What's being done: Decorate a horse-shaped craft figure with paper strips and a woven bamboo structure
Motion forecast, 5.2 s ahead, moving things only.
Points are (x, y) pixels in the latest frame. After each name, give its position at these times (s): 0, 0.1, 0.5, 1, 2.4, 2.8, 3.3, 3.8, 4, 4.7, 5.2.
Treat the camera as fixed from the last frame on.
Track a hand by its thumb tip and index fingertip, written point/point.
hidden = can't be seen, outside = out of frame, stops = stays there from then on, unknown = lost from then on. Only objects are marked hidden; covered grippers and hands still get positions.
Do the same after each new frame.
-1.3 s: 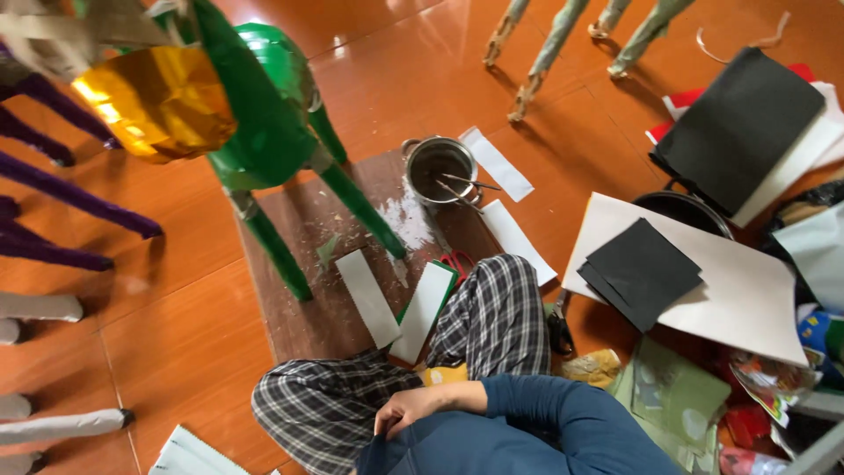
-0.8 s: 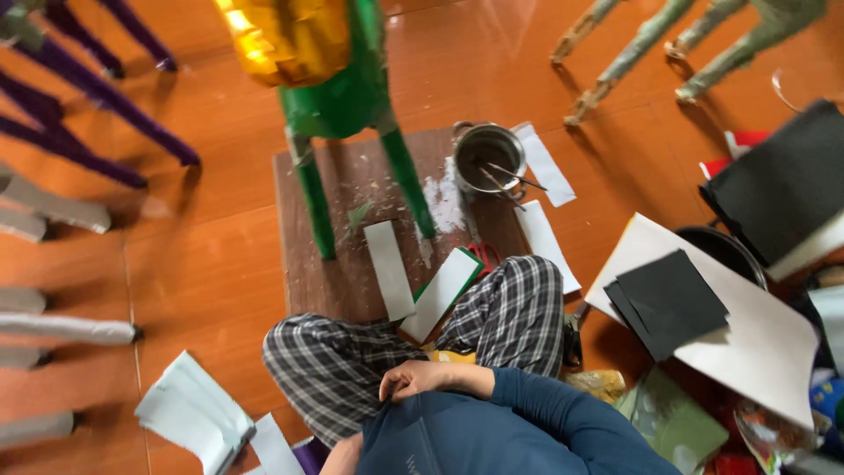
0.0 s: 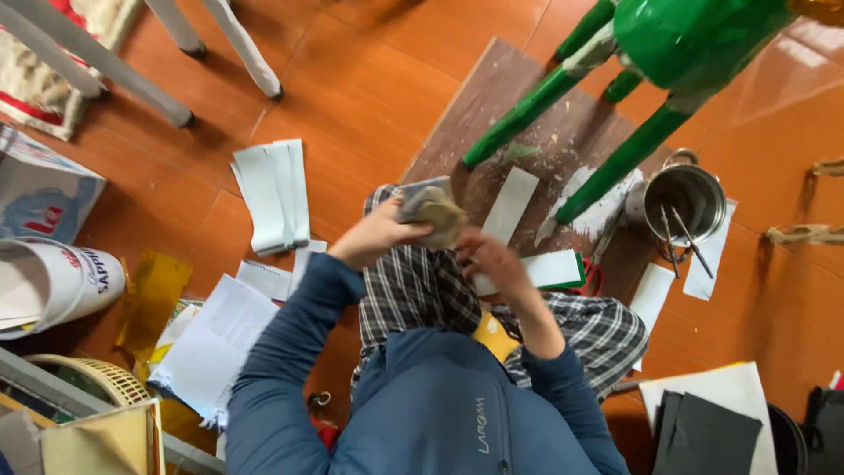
stack of folded banknotes: (431, 214) (448, 223) (476, 240) (469, 247) (468, 250) (476, 248) (480, 260) stops
left hand: (435, 235)/(437, 201) (452, 238)/(451, 210) (460, 230)/(468, 200) (464, 234)/(473, 208) (449, 223)/(470, 235) (455, 230)/(474, 238) (466, 237)/(483, 237) (466, 245)/(484, 246) (464, 239)/(481, 249) (468, 245)/(481, 260) (471, 237)/(483, 252)
right hand: (472, 255)/(458, 240) (466, 242)/(464, 214) (481, 245)/(479, 233) (484, 249)/(479, 236) (503, 265)/(510, 265) (513, 252)/(516, 254) (482, 263)/(481, 258) (496, 251)/(500, 231) (490, 262)/(500, 234) (498, 261)/(504, 262) (504, 257)/(507, 260)

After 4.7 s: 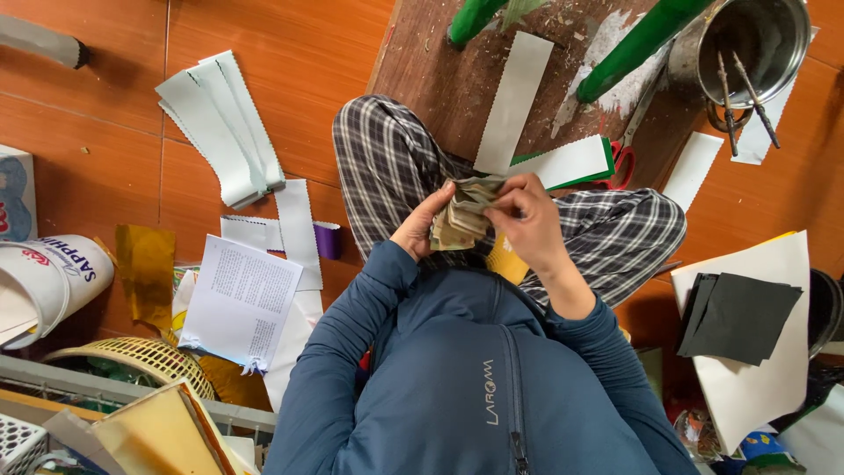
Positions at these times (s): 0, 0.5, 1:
single grey-green banknote: hidden (483, 188) (521, 197)
right hand: (484, 208)/(491, 209) (491, 203)/(495, 206) (526, 173)/(522, 157)

